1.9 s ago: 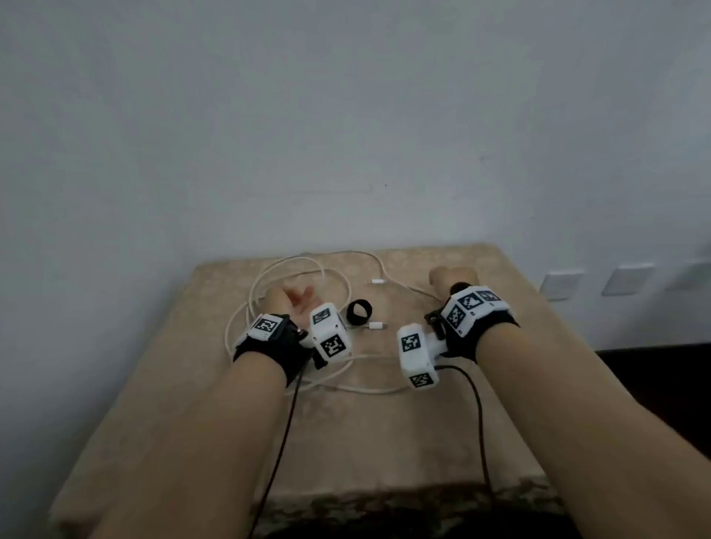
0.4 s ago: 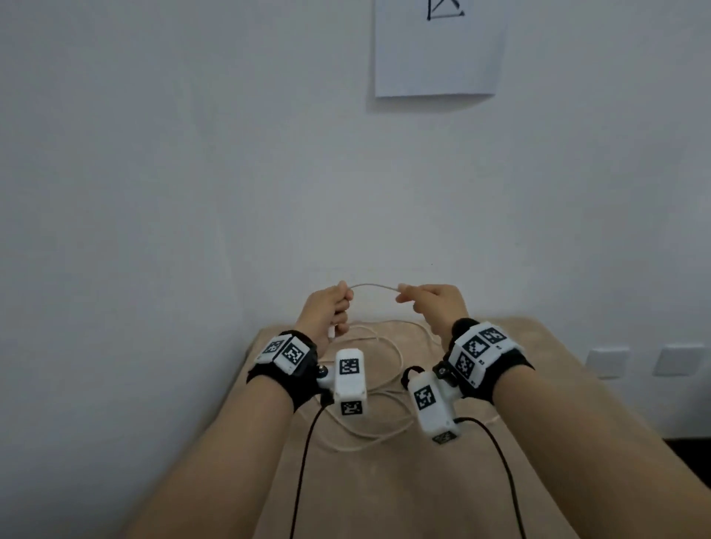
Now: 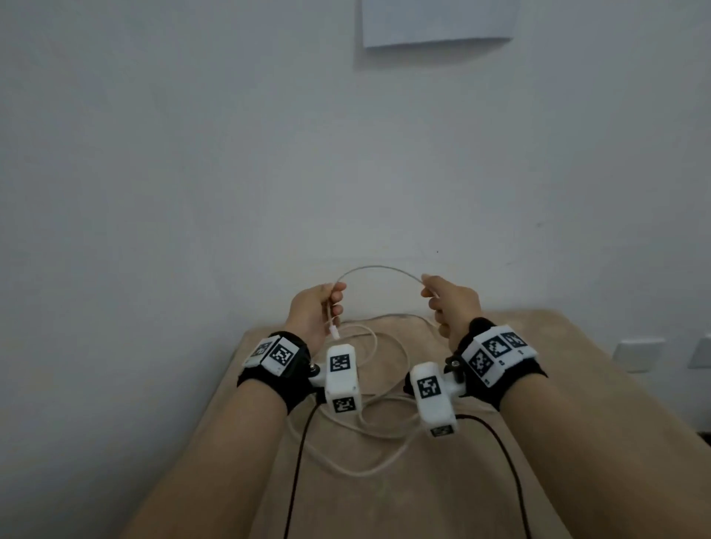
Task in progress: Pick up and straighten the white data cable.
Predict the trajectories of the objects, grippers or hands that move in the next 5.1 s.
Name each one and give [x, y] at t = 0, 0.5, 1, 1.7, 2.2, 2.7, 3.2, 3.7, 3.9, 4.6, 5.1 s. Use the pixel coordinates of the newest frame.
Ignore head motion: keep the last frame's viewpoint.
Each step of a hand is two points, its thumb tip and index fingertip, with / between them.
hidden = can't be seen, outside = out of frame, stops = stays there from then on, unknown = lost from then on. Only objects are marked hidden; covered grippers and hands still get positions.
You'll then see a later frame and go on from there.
white data cable: [373, 333] [398, 340] [400, 342] [389, 321] [383, 316] [377, 307] [379, 314] [378, 321] [381, 325] [383, 335] [386, 330]
left hand: [330, 290]/[344, 289] [367, 281]/[381, 277] [371, 276]/[386, 277] [324, 252]/[335, 261] [318, 261]/[327, 260] [310, 267]/[316, 267] [342, 256]/[348, 273] [345, 261]/[362, 278] [351, 259]/[365, 276] [366, 268]/[373, 287] [368, 277]/[371, 294]
right hand: [424, 275]/[423, 296] [436, 266]/[425, 283] [426, 266]/[424, 284] [417, 270]/[408, 279] [406, 284]/[391, 272] [384, 293]/[371, 292] [411, 271]/[404, 281] [415, 276]/[401, 278] [406, 281]/[395, 291] [390, 278]/[382, 301] [415, 262]/[413, 285]

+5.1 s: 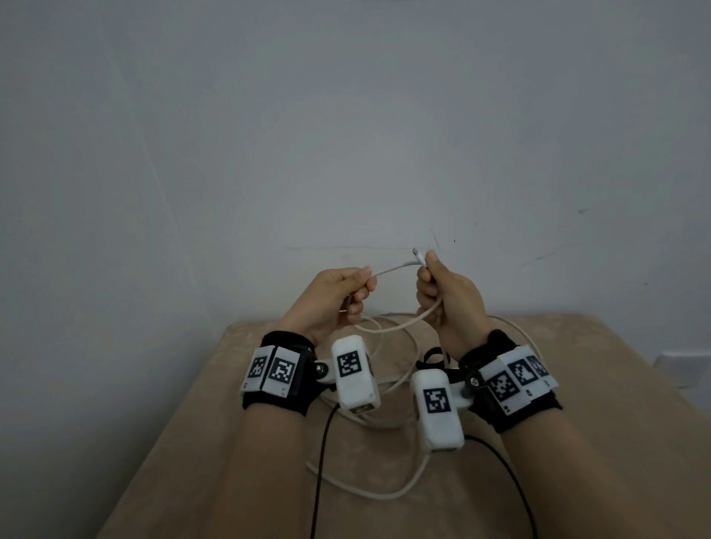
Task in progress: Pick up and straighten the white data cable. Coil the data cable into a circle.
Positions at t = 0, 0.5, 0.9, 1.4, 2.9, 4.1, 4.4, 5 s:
white data cable: [389, 329] [394, 367] [396, 379] [398, 377] [384, 341] [393, 352] [393, 350] [395, 364]
left hand: [369, 267]/[371, 289] [383, 272]/[393, 277] [386, 282]/[386, 286] [379, 282]/[383, 287] [350, 260]/[355, 280] [361, 272]/[350, 293] [361, 271]/[357, 292] [366, 284]/[374, 306]
right hand: [428, 251]/[424, 280] [398, 275]/[405, 304] [400, 271]/[394, 304] [397, 283]/[398, 311] [400, 270]/[403, 282] [399, 279]/[409, 290] [392, 286]/[403, 293] [390, 287]/[397, 309]

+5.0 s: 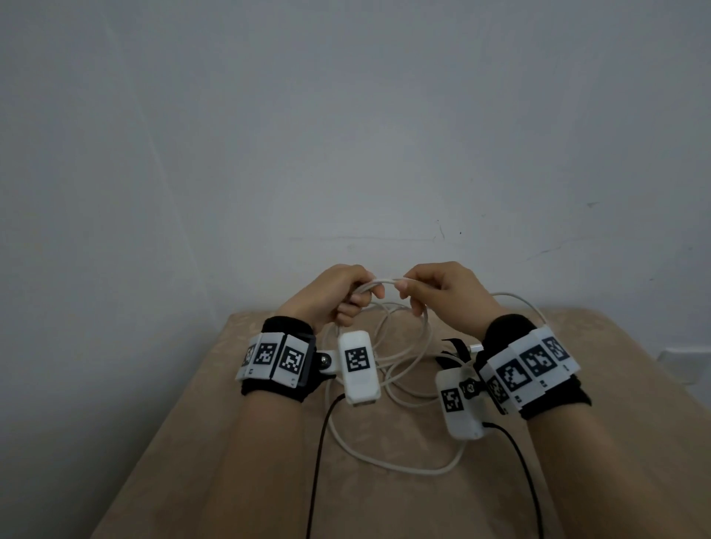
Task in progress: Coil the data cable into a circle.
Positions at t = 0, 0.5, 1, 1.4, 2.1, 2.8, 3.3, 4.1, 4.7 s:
white data cable: [400, 355] [396, 335] [395, 321] [399, 353] [398, 346] [396, 330] [399, 362] [394, 334] [390, 320]
left hand: [371, 274]/[379, 297] [371, 246]/[362, 274] [351, 234]/[348, 262] [369, 263]/[377, 288] [366, 247]/[354, 274] [349, 238]/[342, 264] [380, 273]/[377, 298] [355, 247]/[345, 270] [348, 243]/[343, 265]
right hand: [396, 278]/[403, 300] [413, 253]/[404, 280] [416, 256]/[408, 278] [411, 268]/[409, 291] [419, 254]/[409, 282] [417, 265]/[410, 285] [400, 289]/[402, 311] [420, 252]/[403, 278] [440, 251]/[426, 262]

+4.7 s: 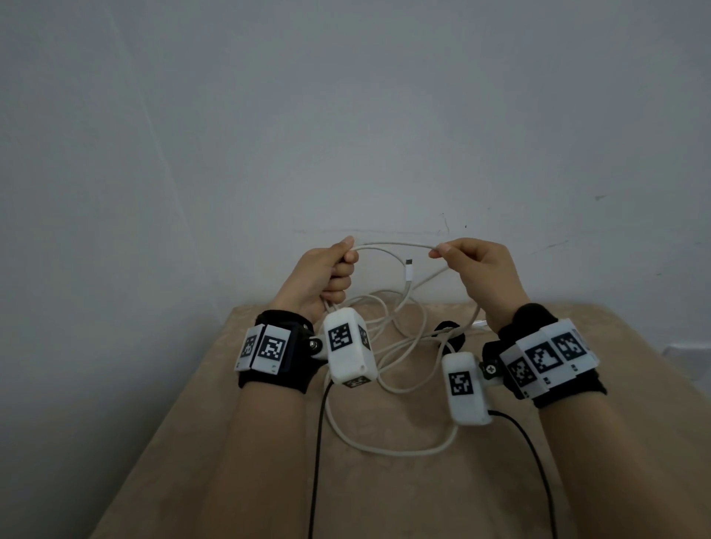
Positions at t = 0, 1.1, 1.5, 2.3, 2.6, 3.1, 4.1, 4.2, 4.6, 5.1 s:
left hand: [352, 236]/[347, 258] [347, 223]/[350, 251] [353, 227]/[356, 247] [348, 223]/[353, 246] [349, 223]/[351, 246] [358, 219]/[353, 247] [373, 245]/[381, 249] [371, 244]/[387, 251] [374, 250]/[394, 246] [363, 234]/[378, 237]
right hand: [445, 244]/[431, 256] [413, 255]/[411, 278] [426, 242]/[416, 268] [436, 239]/[412, 256] [431, 245]/[410, 255] [423, 251]/[402, 274] [427, 236]/[439, 271] [428, 235]/[439, 272] [424, 238]/[432, 281] [447, 223]/[422, 256]

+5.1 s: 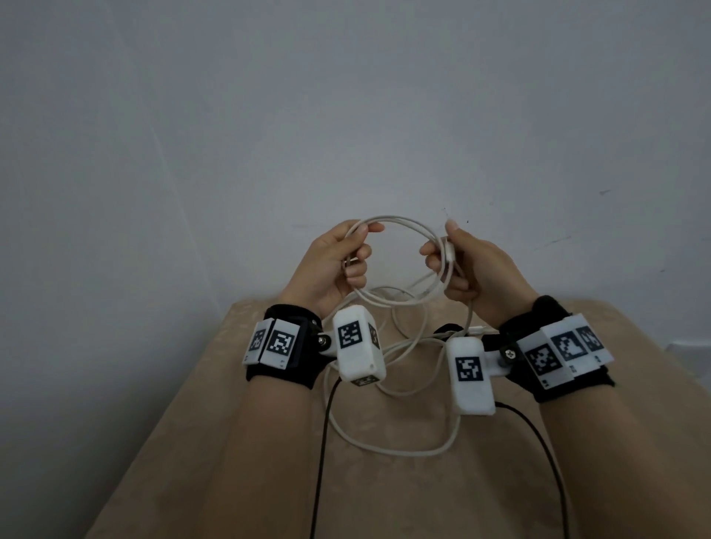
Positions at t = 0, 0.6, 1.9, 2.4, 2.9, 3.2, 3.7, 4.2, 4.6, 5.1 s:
white data cable: [400, 302] [397, 306] [382, 292] [386, 292] [380, 279] [380, 282] [382, 278] [392, 276] [395, 299] [419, 351]
left hand: [364, 229]/[379, 232] [356, 223]/[377, 231] [303, 216]/[317, 221] [334, 217]/[345, 227] [326, 224]/[336, 233] [323, 216]/[335, 226] [318, 216]/[330, 226] [337, 216]/[346, 225] [343, 223]/[360, 241] [383, 228]/[402, 286]
right hand: [449, 218]/[424, 252] [462, 228]/[452, 245] [416, 259]/[407, 264] [409, 255]/[410, 226] [425, 235]/[438, 227] [425, 244]/[433, 231] [430, 254]/[420, 246] [436, 228]/[422, 248] [438, 241]/[427, 255] [409, 271]/[410, 292]

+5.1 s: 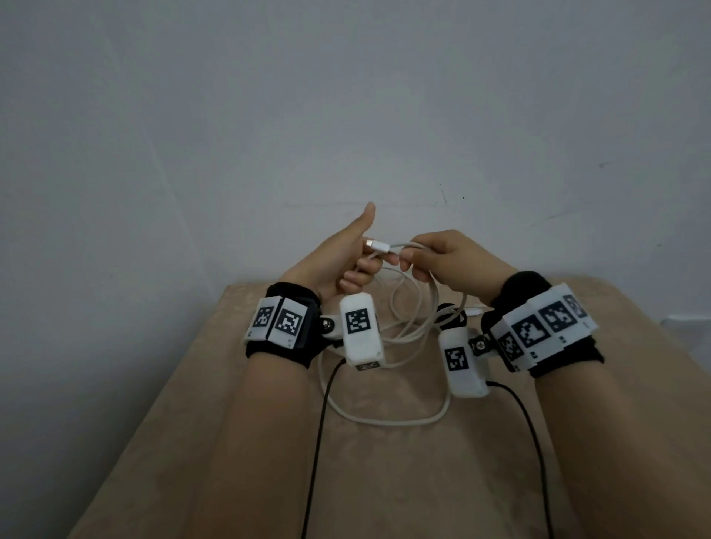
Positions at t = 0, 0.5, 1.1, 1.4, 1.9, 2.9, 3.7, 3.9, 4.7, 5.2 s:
white data cable: [413, 328] [404, 317] [405, 324] [413, 335] [404, 319] [387, 278] [396, 305] [399, 316] [388, 278] [388, 275]
left hand: [376, 204]/[396, 263] [375, 210]/[365, 238] [368, 225]/[383, 252] [405, 226]/[393, 271] [381, 214]/[351, 240] [334, 185]/[320, 221] [362, 214]/[363, 247] [378, 220]/[377, 255] [339, 186]/[326, 224] [335, 184]/[325, 224]
right hand: [403, 248]/[404, 269] [414, 219]/[398, 249] [408, 235]/[410, 262] [389, 250]/[396, 280] [428, 199]/[412, 246] [419, 218]/[397, 242] [417, 230]/[426, 262] [411, 235]/[424, 265] [423, 210]/[403, 237] [425, 204]/[398, 218]

